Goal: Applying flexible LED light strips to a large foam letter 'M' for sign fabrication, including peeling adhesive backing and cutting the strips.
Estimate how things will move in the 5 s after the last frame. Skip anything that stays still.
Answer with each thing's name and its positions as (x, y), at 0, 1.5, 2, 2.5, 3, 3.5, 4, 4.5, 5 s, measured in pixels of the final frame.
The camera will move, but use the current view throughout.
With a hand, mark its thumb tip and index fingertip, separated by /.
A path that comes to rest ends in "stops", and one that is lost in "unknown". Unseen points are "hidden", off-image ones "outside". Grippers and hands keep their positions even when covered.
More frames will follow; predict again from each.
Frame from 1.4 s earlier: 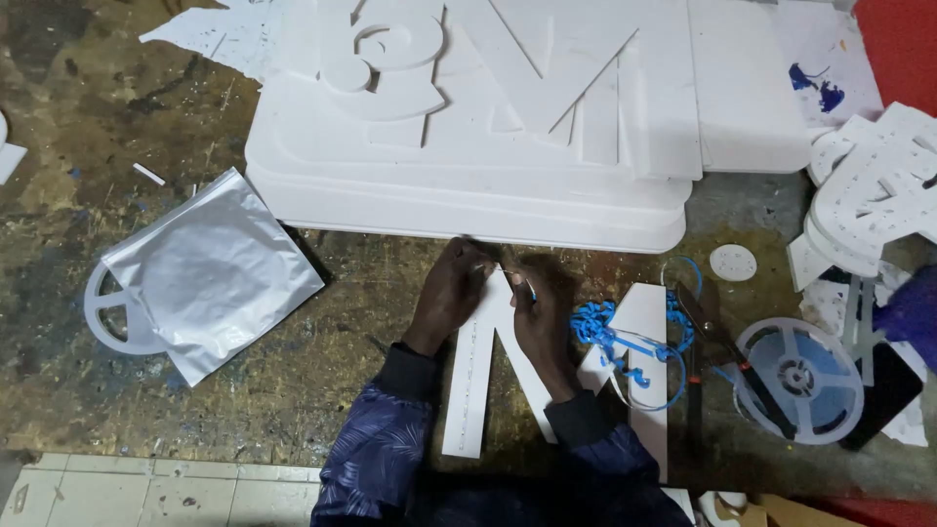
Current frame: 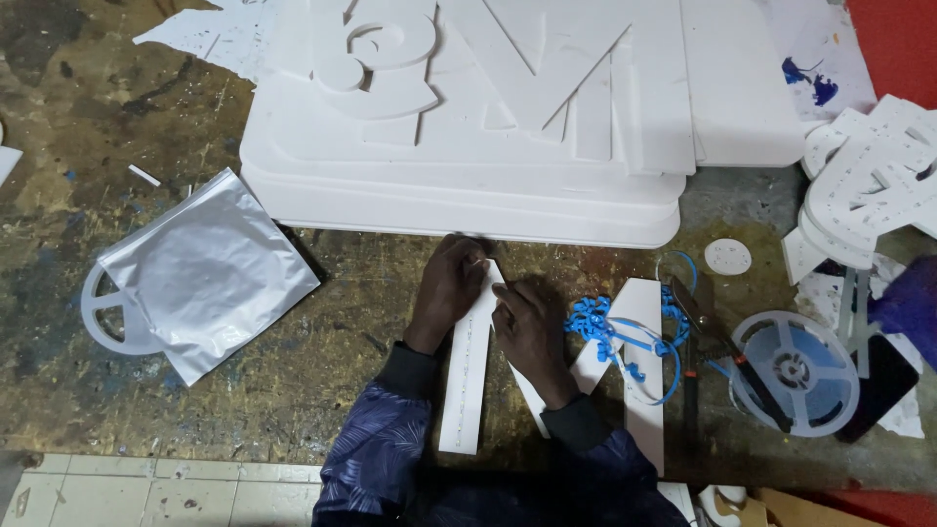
large white foam letter M: (536, 389) (535, 390) (535, 390) (536, 393) (549, 387) (551, 397) (556, 395) (550, 396) (548, 398)
LED strip with curly blue backing: (609, 331) (611, 333) (611, 331) (609, 336) (583, 330) (618, 333) (625, 307) (664, 332) (642, 334)
left hand: (489, 262)/(487, 257) (473, 263)/(474, 258) (478, 261)/(473, 252) (500, 276)/(484, 260) stops
right hand: (501, 307)/(490, 295) (503, 303)/(493, 295) (501, 303)/(491, 295) (504, 308)/(490, 297) (596, 304)/(586, 289) (516, 312)/(509, 297) (802, 281)/(793, 274) (601, 298)/(600, 277) (515, 337)/(513, 312)

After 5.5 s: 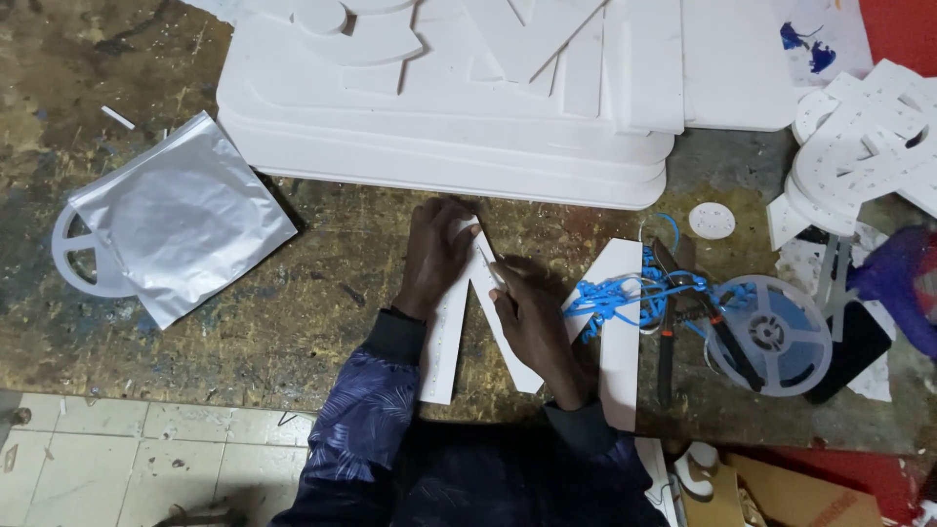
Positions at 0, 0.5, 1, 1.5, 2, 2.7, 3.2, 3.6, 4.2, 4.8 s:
left hand: (482, 225)/(473, 216) (479, 221)/(473, 223) (472, 218)/(469, 222) (469, 221)/(467, 220) (471, 221)/(470, 220) (474, 220)/(475, 212) (484, 259)/(472, 227) (484, 271)/(473, 238) stops
right hand: (490, 293)/(487, 263) (495, 274)/(489, 245) (491, 292)/(482, 269) (489, 297)/(476, 275) (487, 302)/(476, 279) (489, 303)/(477, 282) (487, 307)/(475, 281) (489, 303)/(486, 287) (491, 297)/(492, 288) (490, 298)/(484, 287)

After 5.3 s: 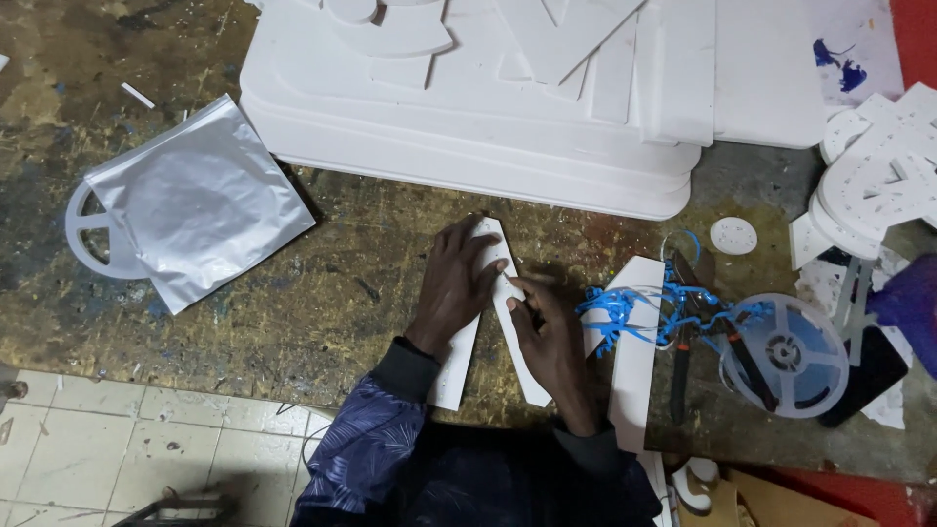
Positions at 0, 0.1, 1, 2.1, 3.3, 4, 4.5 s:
large white foam letter M: (534, 362) (535, 361) (533, 361) (541, 365) (534, 350) (530, 294) (525, 293)
LED strip with curly blue backing: (619, 307) (621, 307) (621, 307) (648, 323) (642, 298) (625, 296) (616, 299)
left hand: (507, 261)/(499, 239) (507, 262)/(499, 240) (508, 265)/(499, 239) (512, 285)/(497, 242) (485, 321)/(516, 291) (471, 275)/(499, 232) (466, 263)/(483, 231)
right hand: (517, 300)/(510, 279) (519, 302)/(513, 282) (514, 318)/(506, 303) (550, 354)/(540, 318) (532, 334)/(531, 311) (556, 332)/(553, 310) (521, 315)/(522, 290)

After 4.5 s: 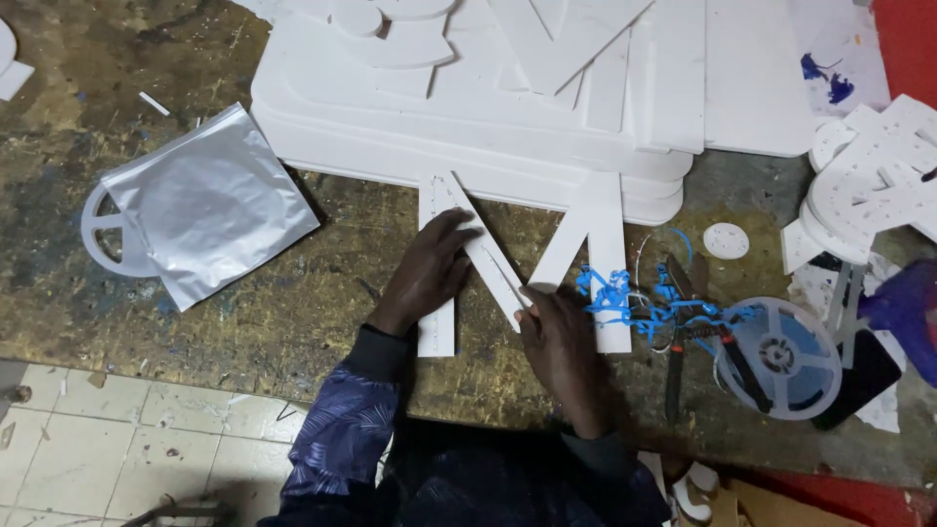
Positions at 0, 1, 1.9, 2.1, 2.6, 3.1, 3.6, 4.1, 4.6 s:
LED strip with curly blue backing: (612, 300) (608, 312) (606, 314) (608, 316) (612, 317) (607, 319) (617, 310) (652, 338) (656, 337)
left hand: (466, 265)/(482, 234) (465, 265)/(480, 242) (466, 264)/(482, 237) (486, 307)/(502, 265) (508, 321)/(514, 279) (510, 321)/(518, 290) (502, 319)/(517, 294) (504, 325)/(520, 304) (499, 330)/(523, 311)
right hand: (519, 316)/(520, 292) (524, 317)/(512, 293) (529, 325)/(511, 300) (522, 324)/(505, 297) (528, 331)/(534, 300) (606, 340)/(600, 337) (628, 325)/(623, 313) (526, 327)/(531, 320) (535, 332)/(533, 321)

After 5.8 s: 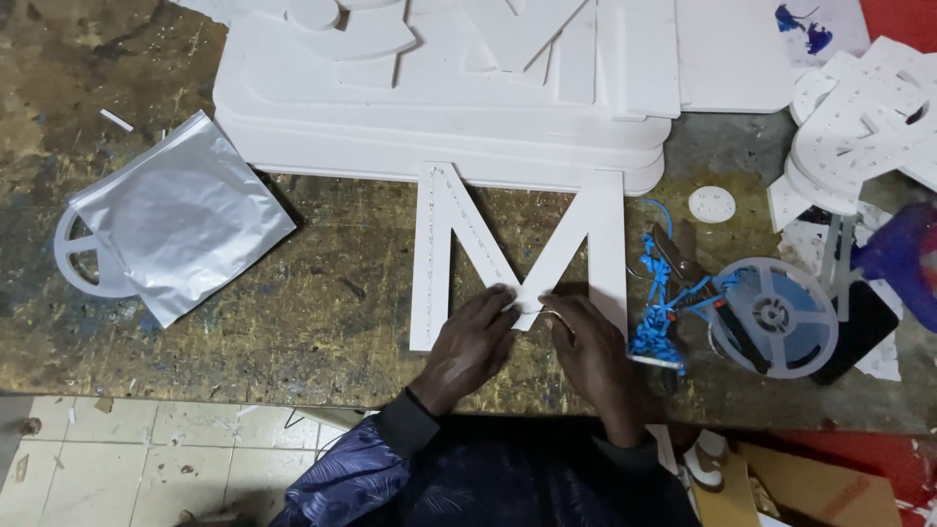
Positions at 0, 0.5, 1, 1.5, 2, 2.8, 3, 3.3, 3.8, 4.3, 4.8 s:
large white foam letter M: (523, 290) (522, 290) (518, 306) (528, 309) (525, 316) (525, 314) (526, 315) (525, 314) (524, 313) (526, 312) (534, 323)
LED strip with curly blue backing: (654, 319) (652, 326) (643, 326) (645, 334) (643, 340) (640, 342) (640, 342) (636, 341) (637, 339) (640, 340) (661, 323)
left hand: (518, 334)/(521, 313) (527, 337)/(546, 275) (498, 361)/(523, 325) (480, 350)/(516, 325) (493, 340)/(501, 318) (501, 346)/(493, 330) (492, 341)/(491, 329) (490, 333)/(493, 332) (493, 327)/(499, 325) (502, 330)/(497, 331) (512, 337)/(500, 336)
right hand: (550, 324)/(536, 300) (555, 325)/(540, 311) (537, 348)/(527, 318) (525, 344)/(514, 334) (527, 329)/(522, 309) (520, 326)/(515, 304) (512, 337)/(507, 312) (510, 329)/(507, 312) (513, 329)/(502, 302) (508, 328)/(504, 300) (565, 324)/(563, 292)

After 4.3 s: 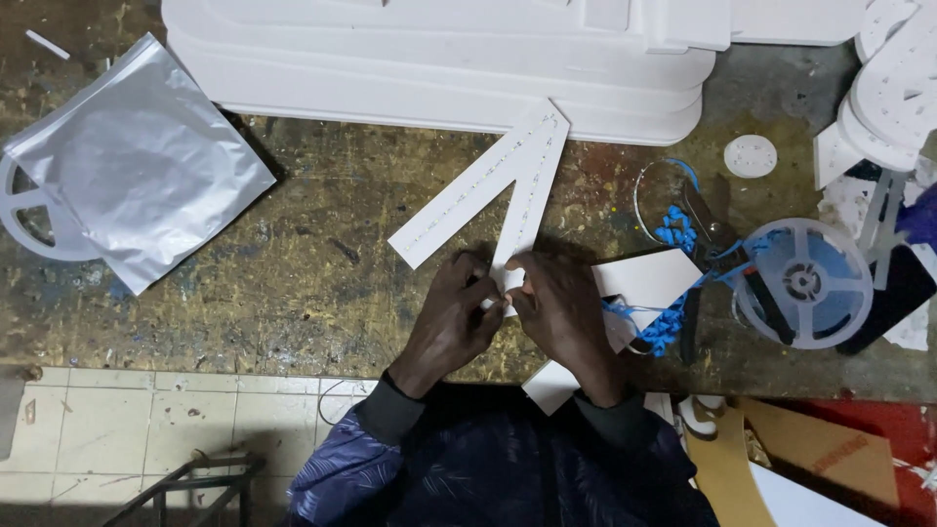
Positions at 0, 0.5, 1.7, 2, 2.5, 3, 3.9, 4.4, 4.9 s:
large white foam letter M: (531, 281) (540, 293) (470, 246) (461, 239) stops
LED strip with curly blue backing: (656, 315) (681, 297) (599, 285) (626, 282) (617, 283) (618, 283) (626, 281) stops
left hand: (506, 301)/(500, 303) (516, 309)/(503, 308) (445, 291)/(466, 247) (432, 271)/(459, 227) (426, 260)/(426, 242) (443, 284)/(422, 238) (452, 275)/(433, 239) (452, 276)/(433, 239) (487, 297)/(465, 253)
right hand: (510, 296)/(507, 266) (574, 294)/(573, 259) (571, 284)/(573, 279) (825, 255)/(848, 243) (488, 266)/(492, 250) (502, 261)/(502, 248) (509, 265)/(490, 260) stops

